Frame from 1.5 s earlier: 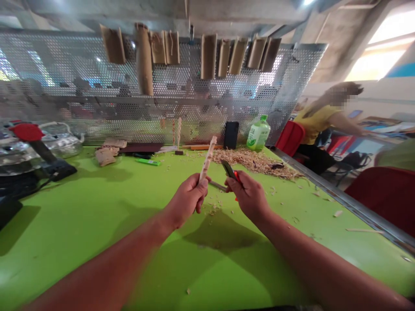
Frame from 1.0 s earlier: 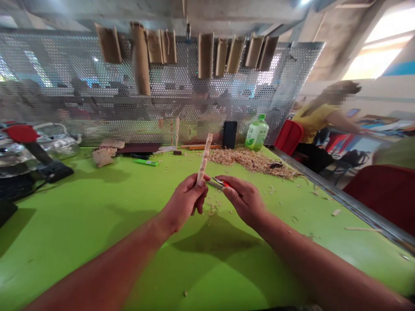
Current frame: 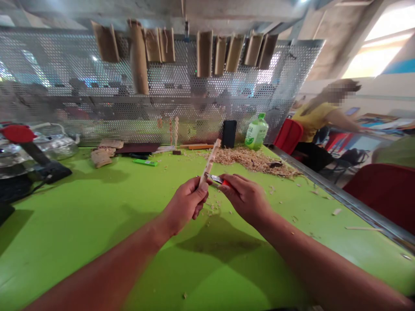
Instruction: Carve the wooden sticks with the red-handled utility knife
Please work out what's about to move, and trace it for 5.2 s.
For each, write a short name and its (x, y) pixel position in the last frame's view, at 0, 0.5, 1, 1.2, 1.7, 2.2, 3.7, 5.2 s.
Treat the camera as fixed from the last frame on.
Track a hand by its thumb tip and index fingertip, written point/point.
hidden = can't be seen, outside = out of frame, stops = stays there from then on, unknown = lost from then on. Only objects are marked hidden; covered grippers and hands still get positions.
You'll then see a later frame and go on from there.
left hand: (210, 184)/(213, 188) (209, 186)/(204, 196) (213, 186)/(210, 197) (207, 188)/(202, 195) (211, 189)/(207, 198) (212, 187)/(212, 196) (208, 181)/(210, 183) (209, 186)/(199, 194)
right hand: (220, 185)/(217, 180) (220, 186)/(224, 192) (222, 185)/(227, 195) (219, 186)/(225, 196) (220, 186)/(227, 196) (220, 185)/(227, 196) (218, 186)/(218, 192) (215, 193)/(217, 196)

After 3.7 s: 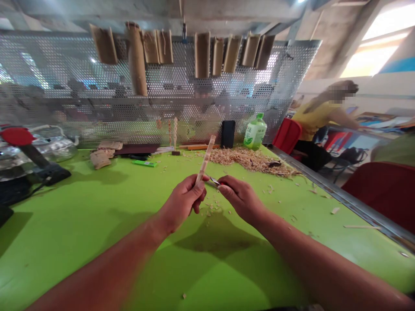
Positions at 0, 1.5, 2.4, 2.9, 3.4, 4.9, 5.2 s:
red-handled utility knife: (219, 184) (219, 189) (219, 191) (219, 191) (219, 191) (220, 189) (217, 193)
left hand: (206, 181)/(208, 184) (208, 186)/(198, 194) (210, 187)/(196, 196) (210, 186)/(202, 194) (209, 183)/(202, 194) (206, 190)/(209, 187) (211, 192)/(196, 198)
right hand: (217, 186)/(217, 192) (214, 193)/(215, 196) (210, 195)/(220, 203) (212, 194)/(219, 199) (213, 194)/(220, 195) (213, 195)/(218, 201) (210, 198)/(216, 203)

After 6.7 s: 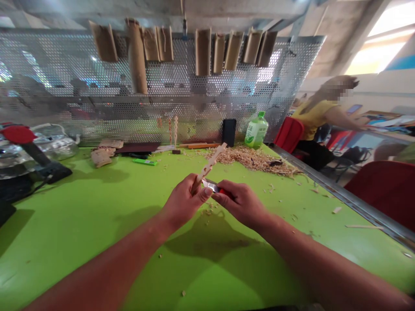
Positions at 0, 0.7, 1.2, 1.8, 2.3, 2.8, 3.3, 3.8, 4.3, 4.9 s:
red-handled utility knife: (220, 190) (220, 191) (219, 193) (219, 191) (219, 189) (223, 183) (228, 182) (224, 184) (220, 187) (217, 193)
left hand: (211, 189)/(203, 188) (211, 190)/(202, 193) (211, 189)/(197, 196) (210, 186)/(199, 195) (211, 185)/(207, 193) (207, 184)/(206, 181) (205, 182)/(210, 182) (210, 184)/(211, 183) (210, 183)/(210, 188) (209, 187)/(194, 192)
right hand: (212, 195)/(220, 201) (211, 196)/(219, 202) (210, 196)/(217, 203) (209, 194)/(219, 199) (210, 191)/(219, 195) (215, 185)/(222, 186) (218, 184)/(220, 189) (219, 185)/(215, 184) (213, 191)/(220, 197) (207, 200)/(212, 200)

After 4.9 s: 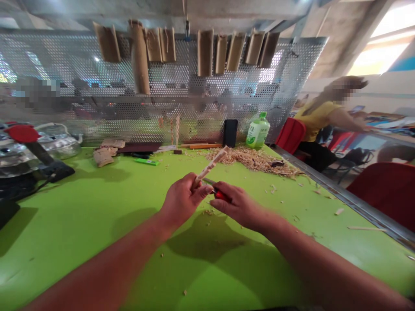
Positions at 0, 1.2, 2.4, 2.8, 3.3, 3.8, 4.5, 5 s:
notched wooden stick: (207, 169) (195, 162) (192, 163) (202, 164) (207, 166) stops
red-handled utility knife: (218, 194) (215, 192) (224, 181) (218, 185) (218, 188) stops
left hand: (210, 188)/(196, 192) (208, 182)/(193, 185) (203, 175)/(194, 182) (209, 181)/(205, 178) (211, 187)/(206, 185) (213, 193)/(198, 194) (213, 188)/(203, 195) (214, 187)/(204, 194)
right hand: (209, 200)/(213, 200) (215, 205)/(209, 193) (220, 181)/(220, 185) (215, 189)/(216, 194) (212, 194)/(213, 195) (209, 198)/(217, 204) (211, 196)/(223, 203) (212, 195)/(224, 203)

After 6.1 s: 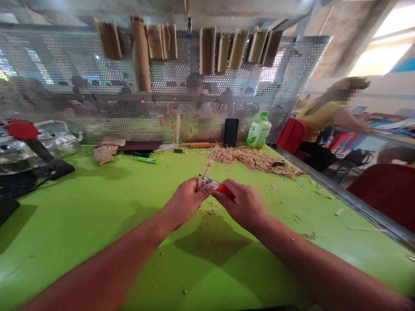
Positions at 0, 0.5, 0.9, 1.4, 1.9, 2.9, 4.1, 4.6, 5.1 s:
red-handled utility knife: (221, 188) (221, 188) (236, 189) (224, 179) (228, 177) (225, 180) (226, 180) (226, 181) (227, 190)
left hand: (215, 184)/(210, 192) (217, 184)/(211, 191) (210, 181)/(204, 187) (211, 184)/(212, 184) stops
right hand: (213, 192)/(224, 198) (212, 191)/(223, 200) (229, 177)/(229, 187) (224, 181)/(221, 191) (226, 180)/(222, 183) (222, 184)/(219, 185) (223, 183)/(230, 194) (221, 183)/(229, 193) (222, 180)/(225, 196)

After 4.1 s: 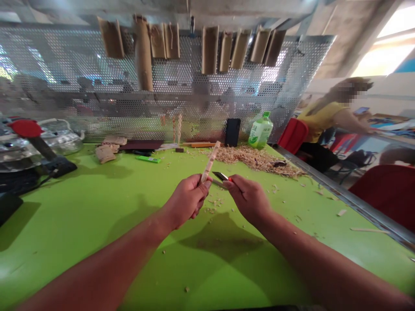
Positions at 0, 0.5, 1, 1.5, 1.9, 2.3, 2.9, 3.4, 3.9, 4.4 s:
notched wooden stick: (207, 169) (209, 172) (211, 167) (210, 164) (211, 165) (212, 167) (214, 168) (216, 170) (212, 168) (211, 167)
red-handled utility knife: (228, 180) (227, 180) (229, 189) (223, 183) (223, 185) (220, 188) stops
left hand: (213, 182)/(213, 184) (215, 185)/(215, 187) (214, 184)/(214, 184) (212, 183)/(212, 181) (212, 183)/(213, 180) (213, 187)/(203, 189) (213, 185)/(198, 192) (218, 191)/(200, 194) (217, 187)/(202, 194) (216, 185)/(203, 193)
right hand: (225, 182)/(232, 194) (223, 183)/(231, 193) (224, 179)/(226, 195) (219, 186)/(217, 181) (219, 188)/(214, 184) (215, 193)/(210, 185) (218, 193)/(221, 202) (216, 195)/(218, 204) (214, 193)/(225, 201) (214, 192)/(226, 201)

